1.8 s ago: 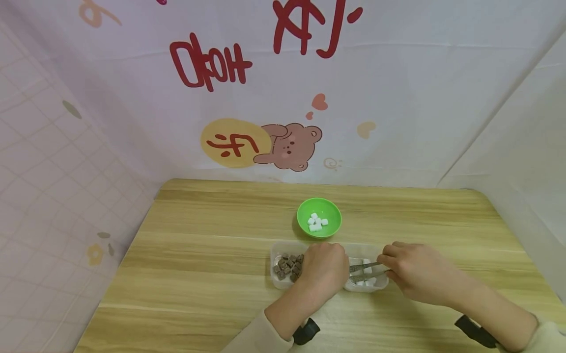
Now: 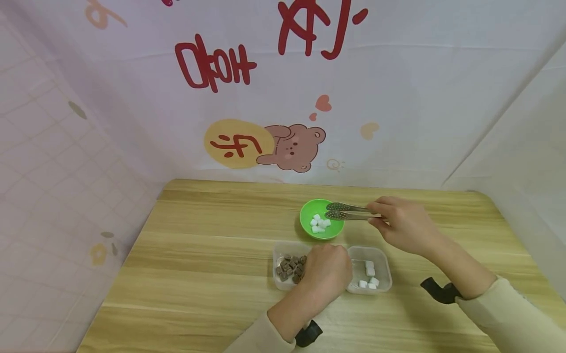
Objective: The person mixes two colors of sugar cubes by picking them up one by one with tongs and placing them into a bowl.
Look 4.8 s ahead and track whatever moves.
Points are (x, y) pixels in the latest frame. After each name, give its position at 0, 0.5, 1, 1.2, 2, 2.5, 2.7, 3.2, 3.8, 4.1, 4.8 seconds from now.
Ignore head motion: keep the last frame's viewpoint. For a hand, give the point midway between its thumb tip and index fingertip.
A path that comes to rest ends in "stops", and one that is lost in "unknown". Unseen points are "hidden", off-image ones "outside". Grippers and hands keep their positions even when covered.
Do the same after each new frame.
metal tongs: (361, 213) (373, 216) (396, 227) (400, 236) (391, 265) (387, 269) (387, 269) (385, 268) (397, 252) (392, 231) (361, 211)
white sugar cube: hidden hidden hidden hidden hidden hidden hidden hidden (362, 255) (356, 229) (321, 232)
right hand: (370, 217) (383, 220) (409, 233) (413, 240) (398, 269) (396, 277) (395, 277) (394, 276) (407, 257) (402, 236) (371, 216)

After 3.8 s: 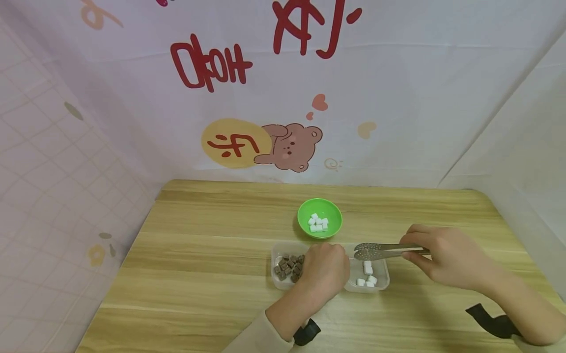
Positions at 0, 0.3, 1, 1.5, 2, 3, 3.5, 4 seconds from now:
metal tongs: (394, 250) (388, 230) (358, 209) (376, 211) (393, 224) (385, 261) (380, 267) (388, 255)
white sugar cube: (359, 253) (353, 228) (319, 231) stops
right hand: (403, 255) (399, 234) (368, 215) (387, 214) (404, 224) (406, 261) stops

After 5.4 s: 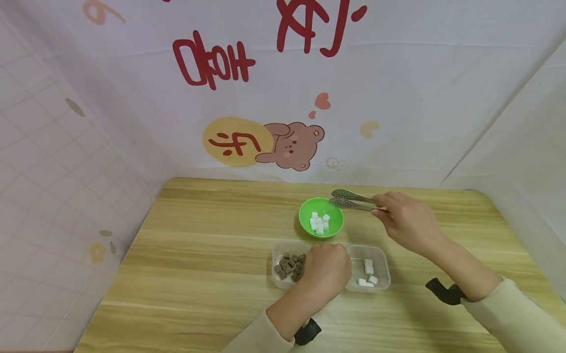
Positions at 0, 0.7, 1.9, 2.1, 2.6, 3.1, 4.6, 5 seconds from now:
metal tongs: (365, 203) (387, 219) (391, 263) (390, 265) (386, 270) (392, 257) (380, 218) (396, 227)
white sugar cube: (362, 281) (362, 281) (362, 281) (362, 281) (362, 279) (360, 262) (319, 232) (319, 232)
right hand: (375, 209) (398, 222) (402, 267) (403, 272) (400, 276) (402, 262) (388, 221) (403, 226)

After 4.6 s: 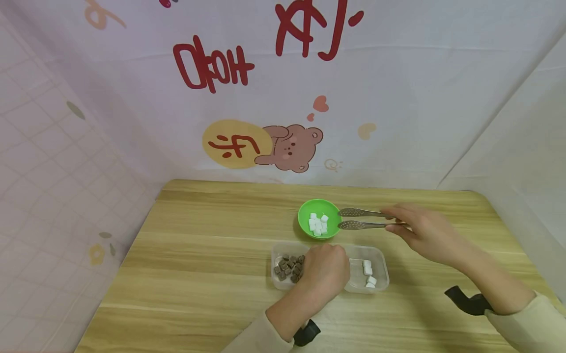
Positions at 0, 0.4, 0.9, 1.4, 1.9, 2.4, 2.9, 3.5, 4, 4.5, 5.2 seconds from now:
metal tongs: (378, 220) (394, 228) (394, 246) (394, 251) (384, 262) (381, 265) (393, 254) (372, 216) (362, 210) (387, 224) (392, 251)
white sugar cube: (368, 271) (368, 271) (368, 271) (368, 271) (367, 270) (367, 270) (364, 259) (338, 214) (318, 221) stops
right hand: (386, 222) (400, 227) (403, 250) (404, 255) (406, 266) (407, 265) (402, 258) (380, 220) (370, 213) (398, 226) (397, 252)

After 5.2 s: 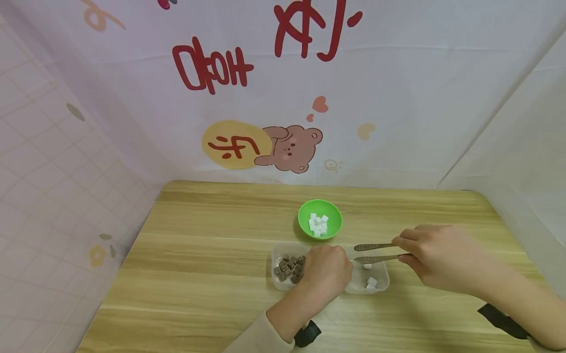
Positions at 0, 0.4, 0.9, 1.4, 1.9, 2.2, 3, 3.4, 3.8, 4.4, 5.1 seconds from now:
metal tongs: (393, 251) (386, 255) (380, 260) (377, 262) (389, 254) (393, 244) (364, 218) (373, 215) (387, 220) (399, 238) (386, 264)
white sugar cube: (367, 266) (367, 266) (367, 266) (365, 264) (360, 259) (359, 245) (330, 230) stops
right hand: (397, 252) (400, 262) (408, 265) (406, 264) (397, 258) (400, 247) (375, 224) (383, 218) (399, 221) (405, 237) (405, 268)

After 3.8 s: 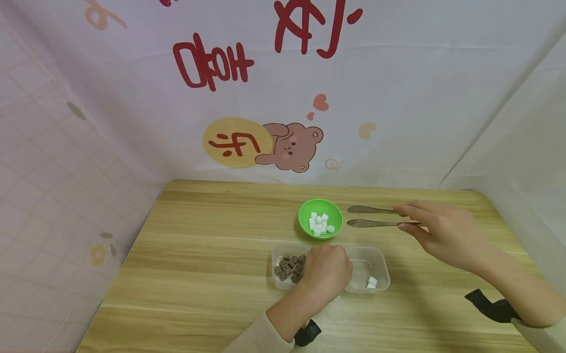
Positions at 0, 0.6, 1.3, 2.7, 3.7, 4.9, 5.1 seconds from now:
metal tongs: (386, 217) (398, 235) (385, 263) (373, 272) (372, 210) (377, 210) (385, 212)
right hand: (399, 218) (404, 234) (405, 267) (393, 263) (386, 215) (389, 214) (397, 214)

